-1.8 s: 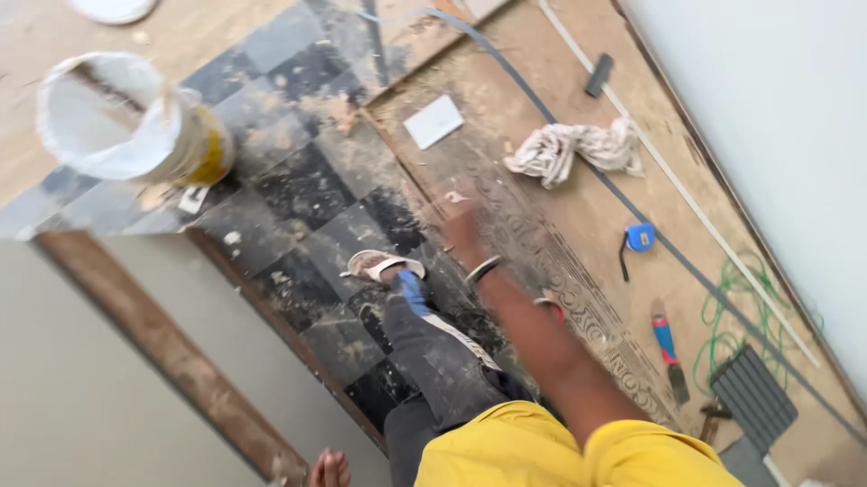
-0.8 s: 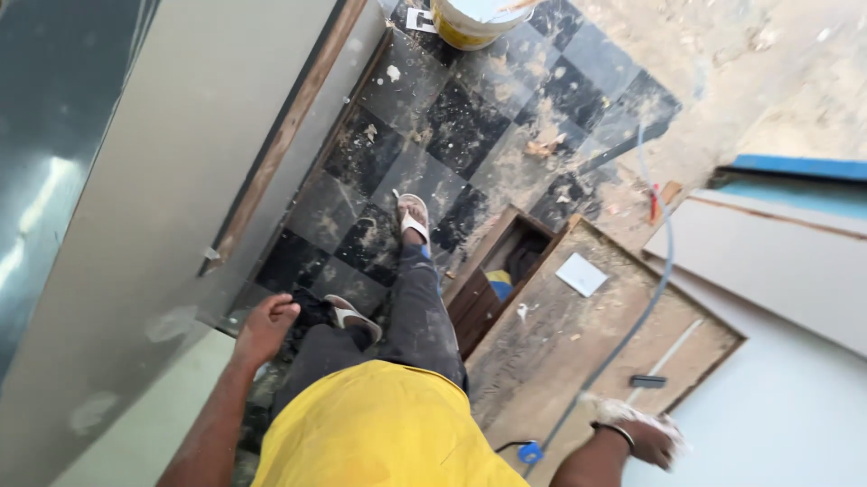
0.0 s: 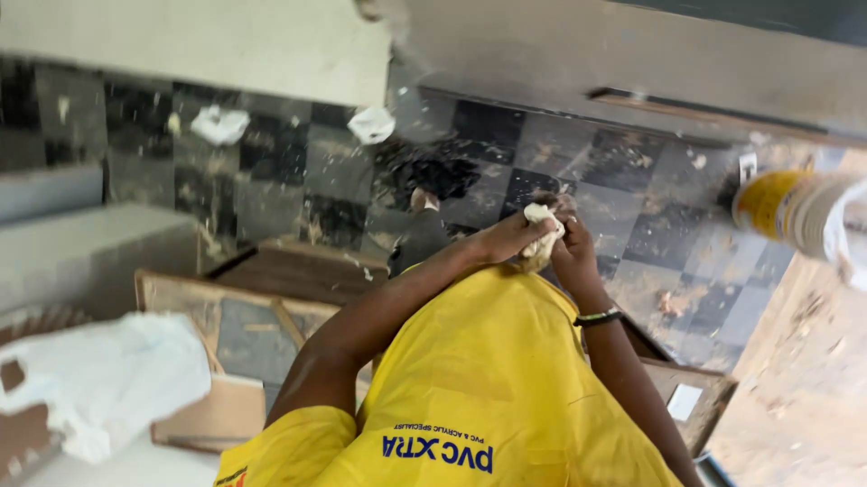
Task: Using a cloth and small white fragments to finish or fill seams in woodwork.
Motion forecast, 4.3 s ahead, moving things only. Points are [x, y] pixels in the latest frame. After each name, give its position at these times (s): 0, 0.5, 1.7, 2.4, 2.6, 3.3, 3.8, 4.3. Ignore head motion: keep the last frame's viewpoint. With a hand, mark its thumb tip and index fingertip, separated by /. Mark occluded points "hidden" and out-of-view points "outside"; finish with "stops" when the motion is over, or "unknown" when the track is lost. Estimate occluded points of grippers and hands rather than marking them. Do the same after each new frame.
crumpled white cloth: [540, 235] [464, 188] [421, 113] [430, 80] [431, 82] [450, 86] [483, 101] [476, 102]
left hand: [553, 229]/[563, 229] [464, 165]/[467, 152] [397, 84]/[392, 81] [411, 64]/[405, 54] [409, 68]/[402, 66] [406, 67]/[398, 67] [404, 70]/[396, 70] [402, 73]/[390, 72]
right hand: [558, 236]/[550, 220] [450, 213]/[464, 149] [431, 118]/[433, 116] [429, 69]/[433, 73] [435, 72]/[435, 77] [451, 76]/[453, 84] [484, 90]/[485, 98] [477, 89]/[480, 103]

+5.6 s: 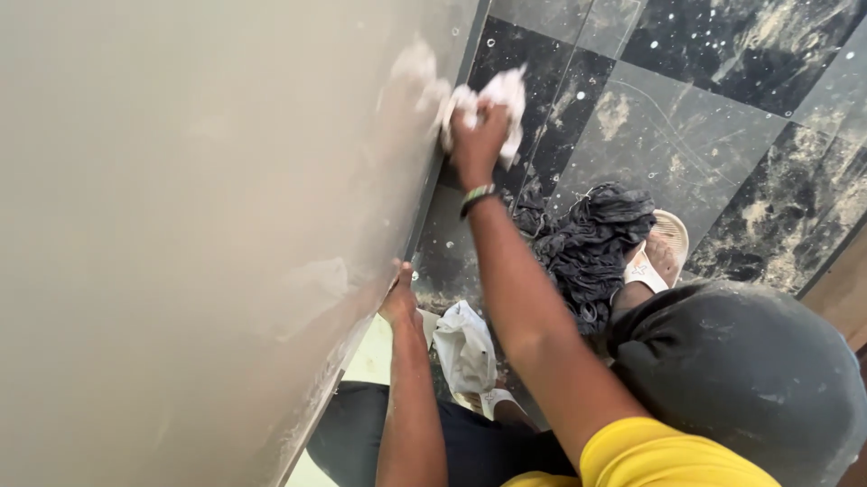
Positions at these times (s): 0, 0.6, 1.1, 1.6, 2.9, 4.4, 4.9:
crumpled white cloth: [485, 111] [471, 171] [462, 185] [461, 194] outside outside outside
left hand: [408, 265]/[396, 262] [413, 256]/[411, 262] [423, 264]/[413, 255] [430, 268]/[403, 257] [460, 202]/[447, 193] [556, 16]/outside [551, 82]/[520, 27]
right hand: [458, 108]/[478, 109] [448, 160]/[468, 142] [446, 187]/[442, 175] [431, 193]/[438, 183] outside outside outside

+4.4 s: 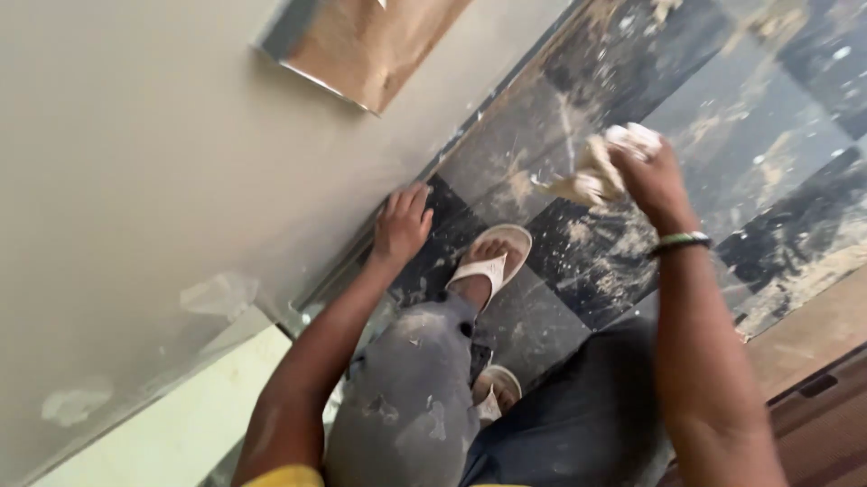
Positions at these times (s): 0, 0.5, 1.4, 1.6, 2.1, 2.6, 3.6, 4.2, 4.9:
crumpled white cloth: [606, 165] [439, 188] [455, 166] [514, 106] [451, 167] [482, 131] [706, 157] [555, 90] [566, 31]
left hand: [429, 212]/[423, 188] [421, 244]/[412, 203] [422, 255]/[405, 216] [423, 252]/[407, 210] [427, 246]/[412, 209] [427, 246]/[414, 210] [431, 228]/[422, 206] [471, 163]/[473, 135] [484, 172]/[474, 126]
right hand: [609, 152]/[613, 145] [423, 179]/[449, 173] [443, 158]/[464, 148] [514, 88]/[536, 83] [420, 182]/[436, 161] [449, 142]/[460, 127] [777, 166]/[764, 133] [528, 127]/[551, 97] [543, 39]/[549, 25]

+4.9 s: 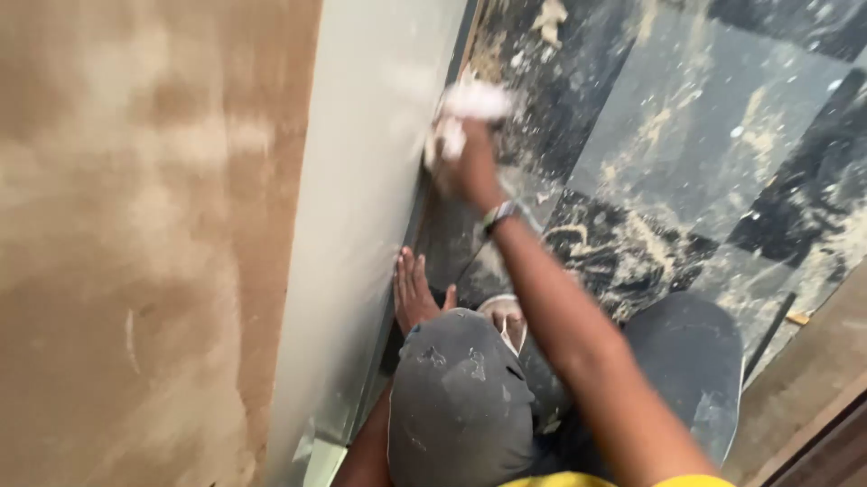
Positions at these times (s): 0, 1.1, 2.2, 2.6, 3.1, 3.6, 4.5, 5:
crumpled white cloth: [463, 119] [673, 98] [524, 90] [520, 72] [464, 142] [486, 70] [497, 12] [455, 162]
left hand: [452, 289]/[420, 256] [435, 278]/[418, 254] [442, 273]/[411, 257] [417, 263]/[393, 268] [478, 216]/[431, 184] [491, 222]/[441, 191] [493, 226]/[446, 194] [493, 219]/[449, 198]
right hand: [443, 139]/[443, 123] [773, 46]/[705, 39] [531, 57]/[529, 42] [537, 69]/[543, 42] [454, 146]/[475, 118] [488, 35]/[498, 14] [485, 14]/outside [458, 171]/[451, 145]

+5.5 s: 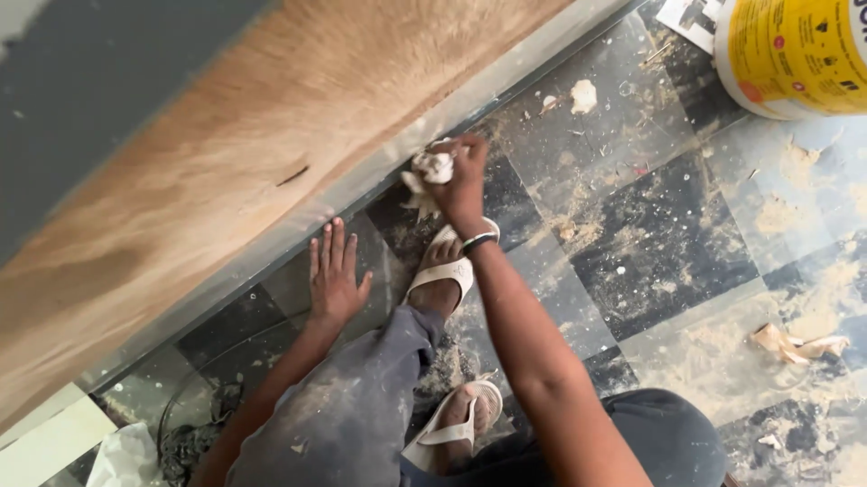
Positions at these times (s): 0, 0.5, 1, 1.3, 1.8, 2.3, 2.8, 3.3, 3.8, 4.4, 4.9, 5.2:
crumpled white cloth: [432, 173] [521, 111] [393, 205] [605, 96] [583, 188] [496, 125] [507, 121] [637, 22] [572, 83] [606, 71] [616, 58] [618, 59]
left hand: [370, 274]/[351, 235] [370, 277]/[352, 234] [365, 277]/[343, 234] [364, 270]/[348, 233] [440, 218]/[435, 166] [444, 209]/[442, 154] [440, 214]/[439, 164] [437, 219]/[436, 172] [442, 218]/[437, 175] [445, 214]/[439, 173] [441, 215]/[434, 176] [439, 216]/[432, 177]
right hand: [409, 174]/[433, 149] [513, 111]/[549, 96] [392, 194]/[399, 182] [647, 97]/[659, 87] [639, 201]/[615, 178] [482, 114]/[505, 105] [486, 116]/[514, 103] [641, 6]/[690, 10] [558, 76]/[576, 60] [587, 62]/[617, 12] [599, 54]/outside [602, 57]/outside

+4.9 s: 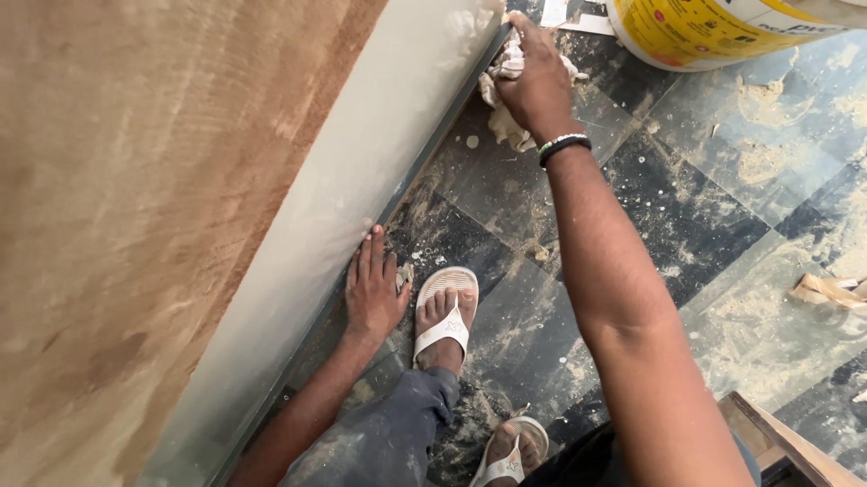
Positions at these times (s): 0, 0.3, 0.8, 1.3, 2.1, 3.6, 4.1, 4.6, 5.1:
crumpled white cloth: [515, 78] [517, 80] [508, 95] [511, 91] [518, 82] outside outside outside hidden
left hand: [408, 284]/[389, 251] [407, 286]/[387, 252] [406, 286]/[385, 248] [407, 288]/[386, 249] [413, 290]/[391, 253] outside outside unknown
right hand: [498, 81]/[518, 13] [501, 84]/[516, 16] [501, 61]/[516, 45] [499, 56]/[498, 59] [517, 35]/[517, 44] outside unknown

